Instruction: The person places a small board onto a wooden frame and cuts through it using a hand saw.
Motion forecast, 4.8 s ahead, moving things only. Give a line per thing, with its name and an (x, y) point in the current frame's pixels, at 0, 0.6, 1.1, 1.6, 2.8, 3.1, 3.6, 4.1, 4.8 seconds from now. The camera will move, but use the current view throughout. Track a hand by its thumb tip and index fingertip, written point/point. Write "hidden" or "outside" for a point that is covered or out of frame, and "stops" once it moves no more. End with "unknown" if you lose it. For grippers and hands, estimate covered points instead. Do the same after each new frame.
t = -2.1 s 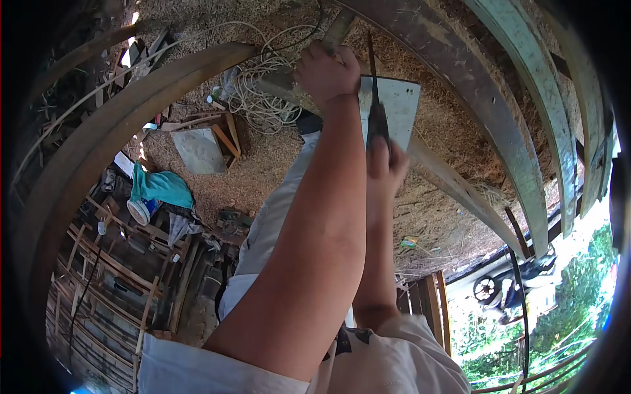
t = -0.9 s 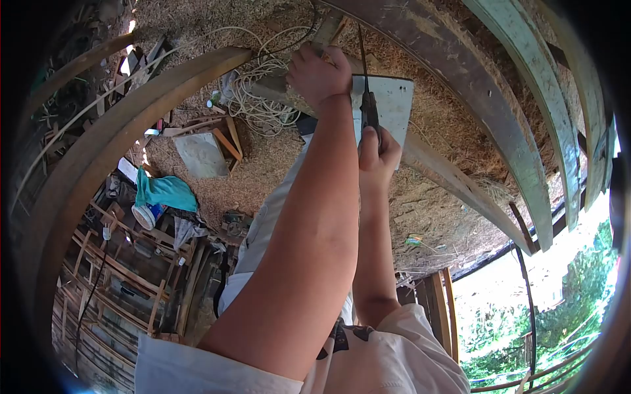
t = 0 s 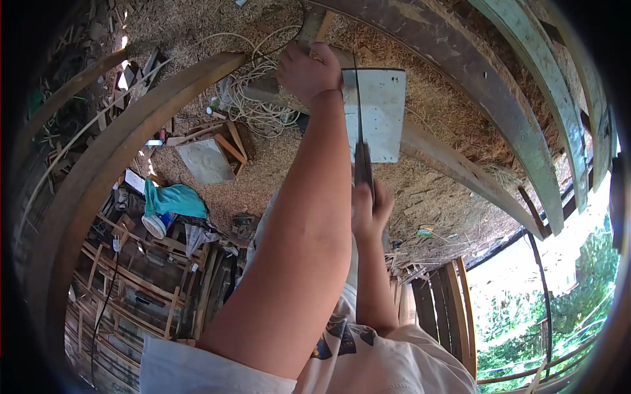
hand saw with dark handle: (361, 144) (360, 93) (361, 122) (362, 159) (361, 146) (361, 168) (360, 121) (360, 115) (358, 98)
right hand: (362, 174)/(362, 190) (361, 128)/(360, 147) (362, 157)/(357, 172) (361, 191)/(358, 204) (363, 179)/(358, 191) (359, 196)/(356, 203) (359, 152)/(356, 165) (355, 148)/(353, 161) (355, 137)/(353, 150)

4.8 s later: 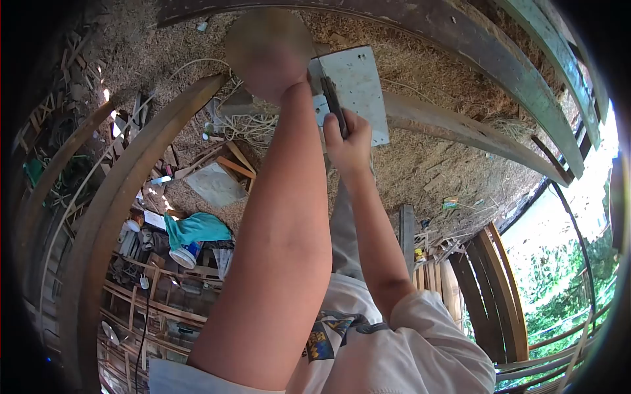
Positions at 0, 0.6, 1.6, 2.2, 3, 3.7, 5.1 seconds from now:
hand saw with dark handle: (326, 84) (329, 88) (352, 79) (342, 76) (341, 75) (349, 82) (355, 117)
small pale blue board: (344, 96) (345, 100) (360, 106) (361, 84) (360, 83) (363, 92) (362, 95)
left hand: (265, 42)/(256, 55) (267, 40)/(253, 52) (277, 96)/(267, 84) (281, 54)/(245, 50) (284, 51)/(246, 51) (294, 49)/(248, 52) (294, 47)/(248, 51)
right hand: (334, 123)/(338, 138) (333, 116)/(340, 132) (361, 106)/(363, 119) (349, 100)/(353, 114) (347, 102)/(350, 111) (351, 111)/(356, 126) (360, 156)/(363, 169)

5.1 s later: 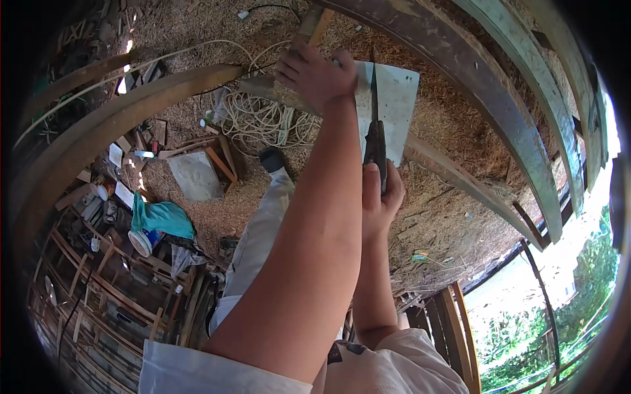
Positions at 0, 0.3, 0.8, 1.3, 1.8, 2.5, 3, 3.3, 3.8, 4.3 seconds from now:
hand saw with dark handle: (376, 120) (377, 130) (374, 148) (372, 120) (371, 131) (371, 113) (363, 152) (373, 125) (362, 165) (368, 146)
right hand: (371, 158)/(369, 174) (373, 165)/(386, 143) (374, 188)/(383, 161) (366, 154)/(375, 134) (367, 170)/(375, 147) (363, 147)/(372, 127) (359, 189)/(369, 168) (368, 159)/(377, 139) (359, 198)/(367, 177) (368, 181)/(377, 160)

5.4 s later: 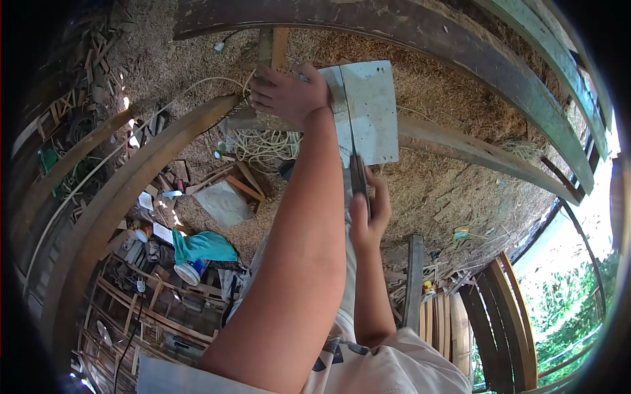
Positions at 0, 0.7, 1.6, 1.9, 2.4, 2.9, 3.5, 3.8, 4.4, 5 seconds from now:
hand saw with dark handle: (355, 155) (349, 107) (353, 138) (348, 104) (351, 130) (355, 165) (353, 109) (352, 134) (352, 119) (353, 155)
right hand: (359, 191)/(367, 168) (354, 138)/(359, 119) (355, 170)/(362, 150) (354, 131)/(358, 113) (358, 164)/(363, 146) (354, 195)/(365, 174) (354, 137)/(361, 121) (351, 171)/(360, 152) (351, 163)/(358, 143) (355, 187)/(362, 167)

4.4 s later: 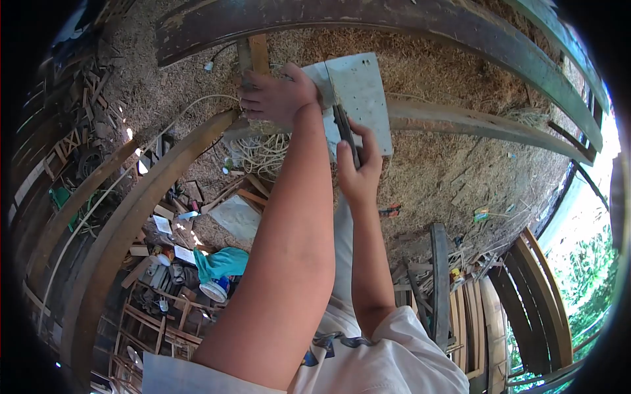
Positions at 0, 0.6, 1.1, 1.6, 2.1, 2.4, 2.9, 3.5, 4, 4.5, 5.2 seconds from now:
hand saw with dark handle: (338, 108) (346, 144) (339, 108) (345, 145) (347, 157) (345, 157) (346, 157) (340, 131) (346, 167) (343, 140) (347, 174)
right hand: (345, 152)/(349, 132) (353, 176)/(358, 155) (341, 140)/(347, 121) (349, 181)/(355, 160) (351, 187)/(358, 166) (347, 193)/(354, 172) (346, 187)/(354, 168) (340, 166)/(346, 148) (349, 200)/(357, 180) (344, 174)/(353, 154) (350, 202)/(356, 182)

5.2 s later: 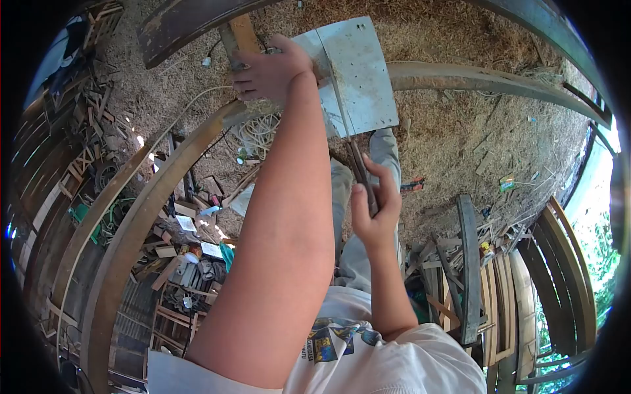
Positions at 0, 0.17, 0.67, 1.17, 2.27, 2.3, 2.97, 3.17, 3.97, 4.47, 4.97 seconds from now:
hand saw with dark handle: (351, 141) (337, 88) (348, 105) (359, 99) (342, 76) (351, 90) (334, 63) (368, 119) (369, 122) (341, 73) (356, 99)
small pale blue board: (345, 79) (346, 75) (343, 60) (344, 57) (343, 56) (343, 56) (344, 54) (344, 57) (345, 57) (343, 54) (343, 59)
left hand: (273, 41)/(232, 55) (272, 41)/(231, 56) (261, 44)/(234, 58) stops
right hand: (358, 171)/(363, 149) (343, 119)/(348, 99) (352, 144)/(363, 121) (374, 138)/(377, 114) (355, 110)/(358, 86) (362, 120)/(366, 95) (351, 98)/(355, 78) (382, 160)/(386, 134) (383, 156)/(385, 131) (361, 117)/(364, 98) (369, 136)/(372, 111)

